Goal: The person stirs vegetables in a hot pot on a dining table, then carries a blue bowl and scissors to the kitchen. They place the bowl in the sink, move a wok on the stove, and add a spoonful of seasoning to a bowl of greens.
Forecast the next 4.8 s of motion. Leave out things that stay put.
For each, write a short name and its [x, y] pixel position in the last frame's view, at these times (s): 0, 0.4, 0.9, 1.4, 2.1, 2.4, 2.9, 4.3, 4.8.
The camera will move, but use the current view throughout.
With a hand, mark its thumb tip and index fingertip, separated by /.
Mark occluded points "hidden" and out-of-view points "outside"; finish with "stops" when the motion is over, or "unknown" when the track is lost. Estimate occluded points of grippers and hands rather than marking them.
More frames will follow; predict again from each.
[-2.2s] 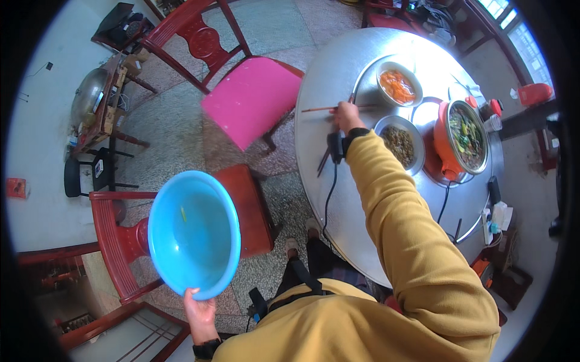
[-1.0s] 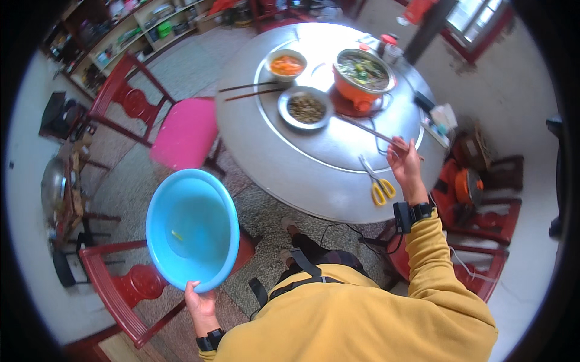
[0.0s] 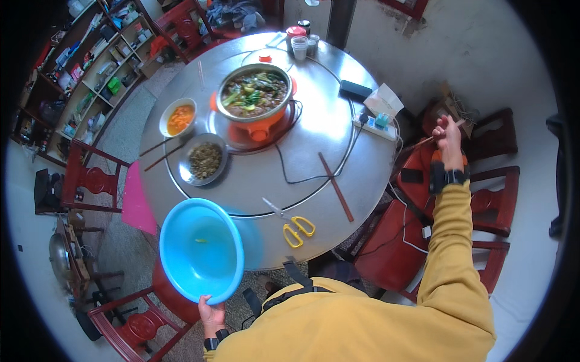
blue plastic basin: [201, 251] [204, 253] [206, 255] [209, 260] [212, 256] [208, 247] [204, 239] stops
pair of brown chopsticks: [430, 138] [394, 108] [391, 74] [353, 47] [356, 20] [353, 24] [288, 194] [253, 235] [253, 222]
white tissue sheet: [388, 96] [385, 97] [380, 74] [348, 53] [340, 36] [339, 37] [249, 180] [364, 226] [258, 255]
soft pack of tissues: [380, 104] [380, 104] [380, 85] [348, 64] [344, 68] stops
left hand: [208, 297]/[208, 285] [218, 294]/[215, 284] [223, 295]/[219, 284] [226, 298]/[221, 288] [224, 297]/[222, 289] [213, 286]/[216, 281] [264, 272]/[269, 254] [252, 250]/[263, 253] [254, 258]/[254, 258]
right hand: [447, 115]/[441, 117] [387, 107]/[392, 108] [388, 78]/[388, 79] [356, 50]/[356, 49] [352, 25]/[355, 26] [348, 32]/[350, 39] [288, 196]/[283, 189] [397, 220]/[392, 210] [264, 240]/[258, 243]

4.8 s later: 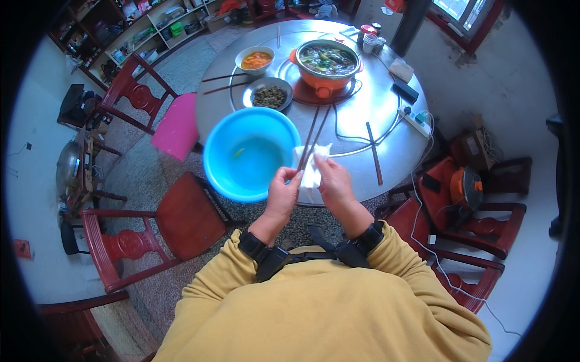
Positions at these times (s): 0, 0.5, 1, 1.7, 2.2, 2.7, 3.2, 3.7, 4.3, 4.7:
pair of brown chopsticks: [313, 140] [323, 146] [330, 165] [332, 160] [328, 163] [336, 162] [274, 215] [198, 186] hidden hidden
white tissue sheet: [311, 165] [311, 164] [364, 156] [351, 152] [327, 163] [332, 163] [397, 146] [374, 173] [344, 205] [294, 188]
yellow-handled scissors: [330, 164] [330, 164] [330, 164] [330, 164] [330, 164] [330, 164] [330, 164] [329, 169] [344, 173] [297, 160]
left hand: [302, 173]/[300, 175] [305, 170]/[303, 173] [316, 185]/[311, 188] [310, 187]/[315, 201] [310, 190]/[313, 204] [317, 192]/[317, 204] [263, 226]/[261, 242] [211, 208]/[218, 212] [227, 188]/[229, 195] [233, 193]/[229, 195]
right hand: [321, 154]/[311, 158] [324, 151]/[318, 155] [397, 121]/[380, 128] [336, 161]/[328, 159] [338, 175]/[331, 166] [337, 160]/[330, 159] [400, 141]/[391, 137] [337, 179]/[342, 174] [331, 181]/[329, 190] [280, 164]/[282, 171]

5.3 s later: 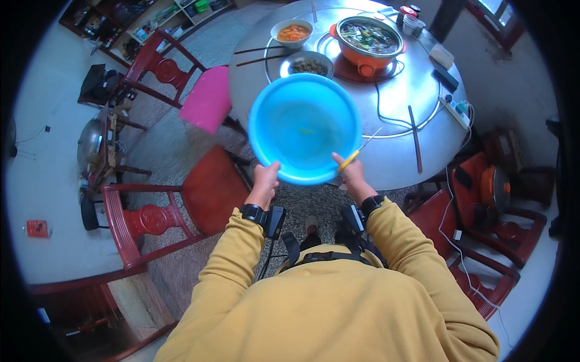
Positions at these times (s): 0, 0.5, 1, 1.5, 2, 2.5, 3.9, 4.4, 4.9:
blue plastic basin: [304, 129] [356, 130] [423, 179] [405, 191] [302, 194] [184, 275] [127, 328] [115, 314] [113, 307]
pair of brown chopsticks: hidden [295, 144] [313, 128] [314, 125] hidden hidden hidden hidden hidden
white tissue sheet: [343, 186] [372, 200] [414, 255] [422, 261] [397, 211] [294, 224] hidden [132, 242] [132, 242]
yellow-handled scissors: [353, 156] [398, 178] [433, 234] [432, 238] [339, 221] [170, 289] [118, 239] [95, 244] [89, 236]
left hand: [278, 163]/[277, 165] [300, 153]/[305, 155] [302, 156]/[300, 135] [302, 144]/[301, 130] [270, 258]/[260, 238] [198, 320]/[199, 312] [141, 337]/[144, 336] [119, 317]/[122, 318] [116, 309]/[120, 309]
right hand: [337, 159]/[339, 161] [380, 175]/[381, 176] [422, 228]/[423, 230] [422, 235]/[423, 234] [349, 209]/[354, 205] [201, 277]/[201, 269] [122, 237]/[128, 237] [97, 245]/[99, 245] [93, 237]/[96, 236]

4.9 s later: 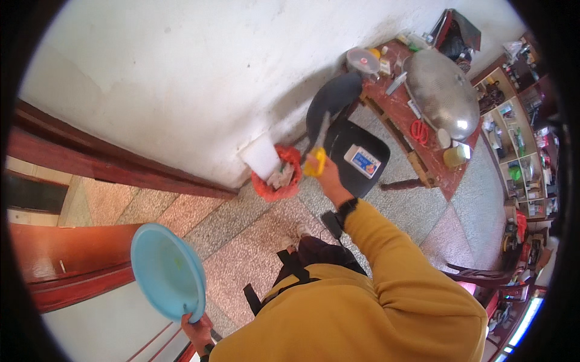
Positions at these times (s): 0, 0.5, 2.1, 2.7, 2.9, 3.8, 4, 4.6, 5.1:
blue plastic basin: [168, 273] [170, 262] [172, 286] [134, 252] [113, 233] [119, 207] [118, 224] [127, 242] [132, 247]
yellow-handled scissors: [317, 156] [404, 145] [395, 107] stops
red-handled scissors: [419, 129] [419, 129] [380, 179] [323, 192] [305, 191] [362, 229] [399, 182] [408, 139] [381, 168]
left hand: [189, 313]/[189, 304] [190, 300]/[191, 290] [201, 316]/[196, 310] [149, 289]/[149, 281] [124, 267]/[126, 260] [129, 237]/[129, 234] [130, 242]/[133, 238] [139, 261]/[143, 254] [157, 273]/[153, 265]
right hand: [310, 158]/[309, 157] [397, 145]/[404, 151] [380, 182]/[378, 181] [322, 198]/[326, 196] [303, 201]/[305, 201] [366, 224]/[370, 222] [393, 182]/[397, 182] [403, 142]/[404, 142] [379, 165]/[382, 165]

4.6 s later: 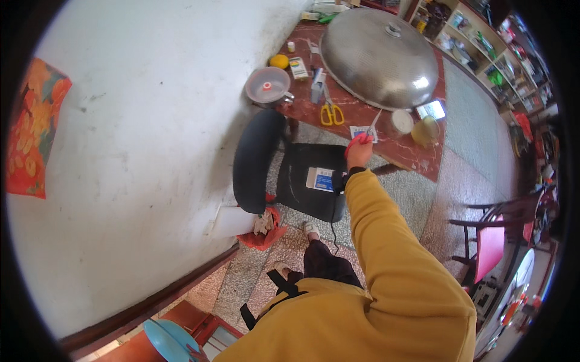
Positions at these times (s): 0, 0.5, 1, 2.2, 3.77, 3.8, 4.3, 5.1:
blue plastic basin: [172, 341] [178, 343] [172, 342] [114, 302] [140, 354] [141, 355] outside outside
red-handled scissors: [364, 138] [353, 175] [268, 272] [150, 245] [110, 286] [109, 287] [135, 351] outside
left hand: [188, 350]/[189, 343] [206, 353]/[200, 348] [194, 358]/[191, 354] [126, 317]/[126, 314] [139, 349]/[144, 350] [139, 350]/[144, 351] outside outside
right hand: [361, 137]/[363, 137] [347, 172]/[352, 168] [262, 278]/[269, 268] [149, 248]/[156, 243] [111, 284]/[108, 278] [111, 290]/[108, 284] [135, 352]/[131, 347] outside

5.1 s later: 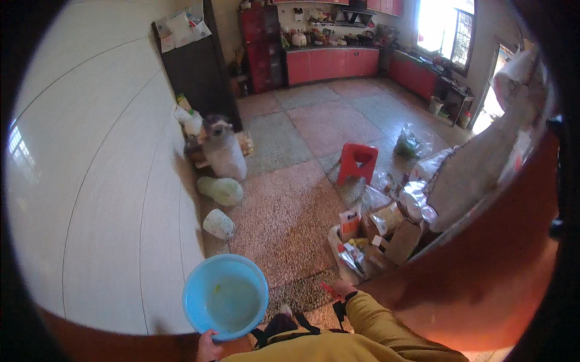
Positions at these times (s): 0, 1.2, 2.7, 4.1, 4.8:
blue plastic basin: [226, 297] [270, 128] [359, 72] [417, 67] [431, 64]
red-handled scissors: [328, 289] [331, 149] [387, 130] [431, 102] [441, 79]
left hand: [215, 332]/[216, 328] [253, 134]/[253, 138] [349, 70]/[349, 73] [409, 63]/[409, 65] [424, 61]/[424, 62]
right hand: [326, 290]/[331, 290] [328, 145]/[335, 156] [384, 126]/[386, 133] [431, 100]/[431, 104] [440, 78]/[440, 80]

